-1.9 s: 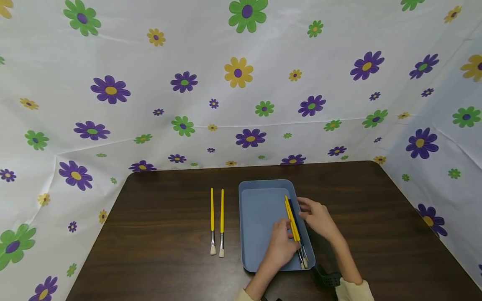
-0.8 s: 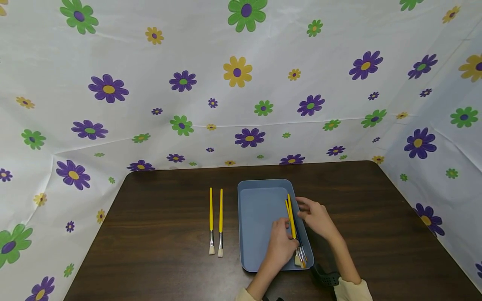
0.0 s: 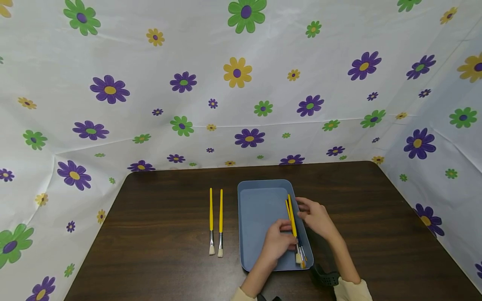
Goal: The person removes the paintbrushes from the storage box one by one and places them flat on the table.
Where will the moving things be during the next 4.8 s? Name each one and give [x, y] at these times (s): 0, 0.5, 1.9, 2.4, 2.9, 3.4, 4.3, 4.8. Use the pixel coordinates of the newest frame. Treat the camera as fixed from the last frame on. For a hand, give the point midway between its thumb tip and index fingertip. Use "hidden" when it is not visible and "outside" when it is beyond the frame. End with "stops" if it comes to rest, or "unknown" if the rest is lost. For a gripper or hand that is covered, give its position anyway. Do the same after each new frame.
wide yellow paintbrush: [293, 230] [285, 221] [228, 206] [208, 211] [206, 215] stops
left hand: [300, 233] [290, 227] [231, 211] [210, 216] [207, 219] [206, 223] [205, 228] [203, 223]

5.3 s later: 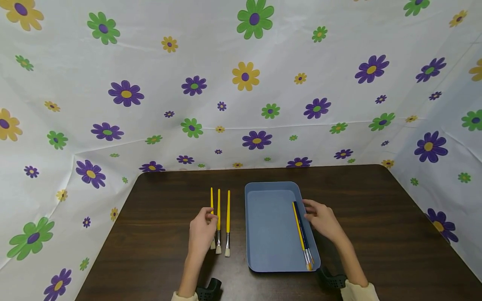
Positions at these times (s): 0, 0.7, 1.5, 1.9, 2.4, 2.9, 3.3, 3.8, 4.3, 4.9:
left hand: [217, 215] [231, 216] [260, 219] [272, 224] [291, 231] [300, 233] [303, 233] stops

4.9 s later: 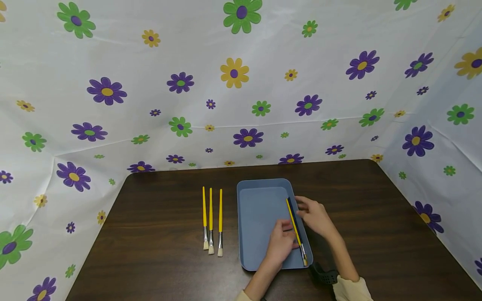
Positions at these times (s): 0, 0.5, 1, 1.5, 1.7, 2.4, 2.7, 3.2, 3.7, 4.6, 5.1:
thin yellow paintbrush: [296, 232] [297, 230] [297, 230] [296, 231] [291, 227] [264, 215] [255, 213] [236, 211] [214, 212] [191, 218] [192, 221]
left hand: [299, 228] [303, 231] [301, 230] [302, 233] [296, 230] [271, 217] [262, 216] [242, 213] [219, 213] [197, 219] [197, 220]

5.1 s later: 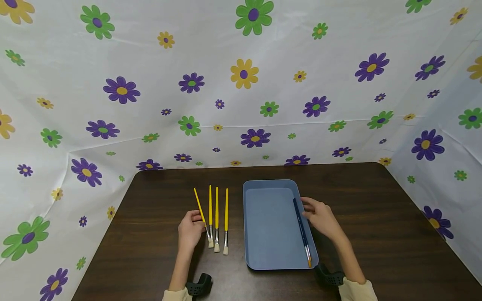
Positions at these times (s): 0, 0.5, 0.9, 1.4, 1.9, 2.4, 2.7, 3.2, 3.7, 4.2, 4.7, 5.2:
left hand: [204, 219] [203, 221] [203, 223] [203, 221] [205, 218] [209, 214] [214, 211] [229, 210] [243, 213] [252, 214] [255, 216] [262, 218]

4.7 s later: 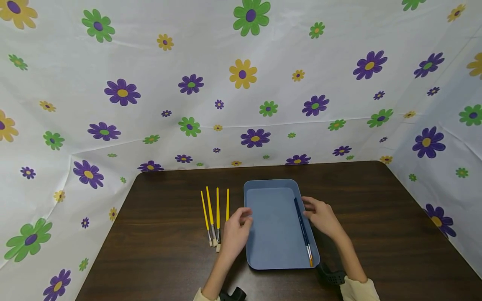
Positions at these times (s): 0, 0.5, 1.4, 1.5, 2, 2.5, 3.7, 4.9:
left hand: [255, 216] [263, 218] [290, 227] [292, 228] [300, 228] [304, 229] [308, 229] [309, 231]

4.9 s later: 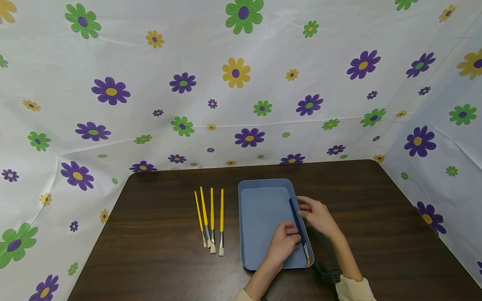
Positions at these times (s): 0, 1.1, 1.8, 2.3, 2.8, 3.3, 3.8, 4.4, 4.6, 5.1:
dark blue paintbrush with orange bristles: [300, 232] [301, 231] [300, 232] [295, 229] [289, 226] [278, 218] [268, 216] [252, 215] [247, 215] [231, 210]
left hand: [303, 231] [306, 231] [306, 232] [300, 228] [293, 224] [282, 217] [272, 217] [254, 213] [249, 212] [232, 209]

